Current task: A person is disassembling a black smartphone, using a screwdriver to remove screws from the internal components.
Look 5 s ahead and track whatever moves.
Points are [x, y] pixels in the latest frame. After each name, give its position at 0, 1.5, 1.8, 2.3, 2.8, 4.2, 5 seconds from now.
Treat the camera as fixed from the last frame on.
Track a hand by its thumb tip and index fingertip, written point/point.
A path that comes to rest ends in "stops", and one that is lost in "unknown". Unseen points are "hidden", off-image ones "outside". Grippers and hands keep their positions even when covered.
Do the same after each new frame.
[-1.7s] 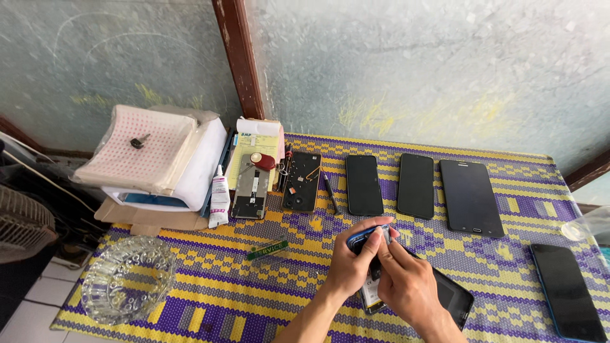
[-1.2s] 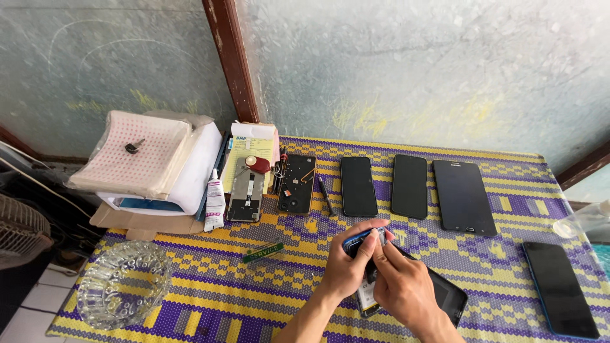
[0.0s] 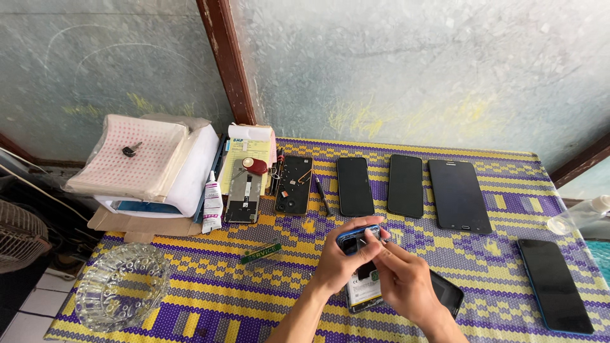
opened smartphone with exposed battery: [363, 271] [359, 285] [358, 284] [368, 275] [363, 276] [369, 266] [373, 271]
thin metal screwdriver tool: [385, 241] [382, 268] [404, 254] hidden hidden [409, 245] hidden
left hand: [380, 251]/[383, 227] [346, 225]/[380, 213] [344, 222]/[380, 212] [353, 212]/[396, 238] [349, 211]/[388, 236] [383, 242]/[385, 215] [384, 243]/[396, 233]
right hand: [379, 261]/[367, 237] [391, 264]/[382, 249] [393, 236]/[387, 243] [154, 281]/[165, 281] [111, 282]/[130, 284] [399, 250]/[383, 234] [404, 254]/[384, 243]

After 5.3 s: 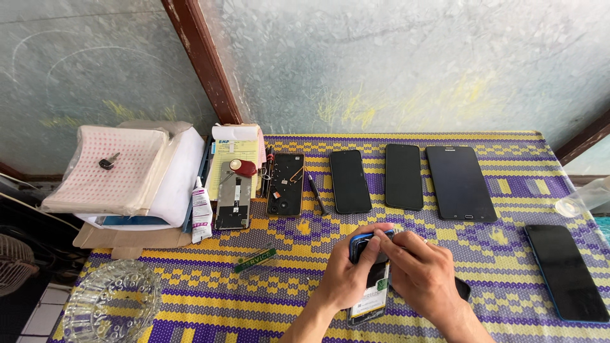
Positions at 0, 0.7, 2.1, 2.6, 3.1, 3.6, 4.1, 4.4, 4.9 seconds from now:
thin metal screwdriver tool: hidden hidden [402, 242] [388, 240] [390, 241] [389, 238] [411, 248] [403, 244] [400, 244]
left hand: [378, 246]/[393, 234] [376, 244]/[392, 232] [375, 241]/[389, 221] [375, 241]/[387, 218] [376, 241]/[387, 216] [375, 240]/[386, 215] [384, 253]/[397, 225] stops
right hand: [396, 249]/[376, 240] [390, 249]/[372, 237] [404, 250]/[381, 242] [395, 253]/[388, 230] [401, 250]/[391, 236] [404, 254]/[387, 241] [408, 255]/[405, 254] [407, 257]/[397, 236] [404, 257]/[398, 233]

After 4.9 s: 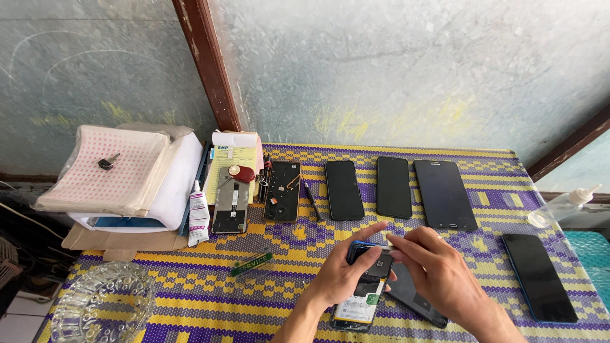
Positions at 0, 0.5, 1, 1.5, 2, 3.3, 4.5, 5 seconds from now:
opened smartphone with exposed battery: [362, 287] [361, 286] [361, 292] [360, 293] [360, 294] [359, 302] [357, 293] [354, 282]
thin metal screwdriver tool: [393, 249] [386, 248] [388, 254] [388, 256] [385, 258] [389, 261] [389, 246] [395, 235]
left hand: [378, 255]/[389, 227] [379, 254]/[388, 228] [390, 277]/[389, 259] [391, 287]/[386, 261] [393, 289]/[392, 265] [391, 292]/[396, 276] [386, 269]/[388, 258] [375, 250]/[371, 241]
right hand: [397, 261]/[390, 238] [395, 258]/[386, 238] [399, 262]/[393, 252] [398, 265]/[396, 259] [398, 267]/[397, 263] [403, 272]/[394, 258] [394, 253]/[383, 253] [400, 246]/[389, 239]

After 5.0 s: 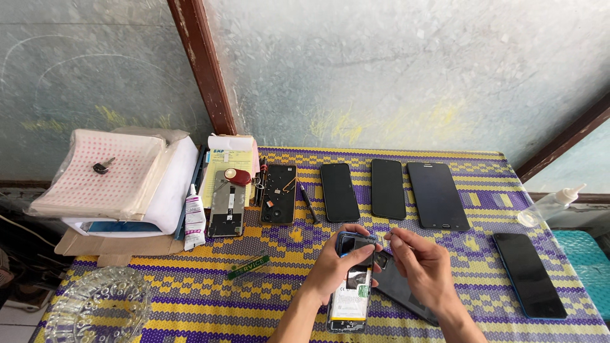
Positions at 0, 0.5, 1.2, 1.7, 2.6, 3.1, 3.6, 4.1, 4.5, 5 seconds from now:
opened smartphone with exposed battery: [352, 282] [352, 278] [352, 251] [347, 263] [358, 283] [363, 281] [361, 281] [362, 285] stops
thin metal screwdriver tool: [391, 235] [355, 237] [115, 296] [220, 275] [399, 240] [391, 238] [408, 250] stops
left hand: [372, 251]/[368, 242] [362, 241]/[360, 233] [350, 229]/[354, 216] [356, 236]/[352, 221] [382, 276]/[380, 242] [387, 263]/[388, 227] [384, 253]/[396, 244] stops
right hand: [396, 246]/[385, 240] [358, 245]/[349, 247] [119, 309]/[116, 308] [127, 302]/[95, 296] [382, 251]/[373, 246] [398, 256]/[385, 232] [399, 260]/[376, 242] [396, 259]/[372, 245] [394, 255]/[373, 244] [398, 256]/[379, 251]

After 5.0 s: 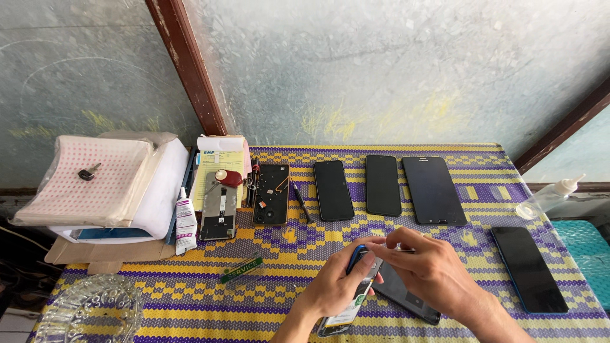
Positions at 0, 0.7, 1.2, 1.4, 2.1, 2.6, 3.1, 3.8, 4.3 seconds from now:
opened smartphone with exposed battery: [350, 291] [347, 299] [355, 303] [367, 265] [304, 236] [299, 232] [308, 231] stops
thin metal screwdriver tool: [402, 251] [384, 258] [400, 267] [418, 247] [366, 243] [362, 237] stops
left hand: [375, 259]/[389, 245] [375, 292]/[384, 278] [376, 296]/[373, 263] [304, 236]/[359, 228] [335, 249]/[325, 212] [329, 238]/[322, 216] [338, 241]/[332, 215] stops
right hand: [390, 257]/[370, 253] [375, 271]/[369, 254] [389, 277]/[384, 276] [412, 259]/[409, 249] [372, 256]/[363, 252] [367, 244]/[357, 241] [371, 247]/[363, 234] stops

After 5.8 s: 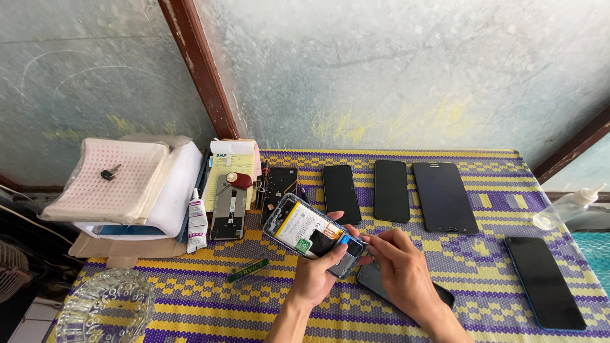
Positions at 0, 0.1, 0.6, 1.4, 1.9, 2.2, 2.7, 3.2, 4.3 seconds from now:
right hand: [373, 253]/[363, 242] [375, 252]/[366, 242] [374, 254]/[365, 247] [373, 251]/[364, 242] [373, 254]/[368, 248] [372, 255]/[363, 237] [376, 254]/[370, 247] [369, 258]/[371, 258] [373, 254]/[367, 248]

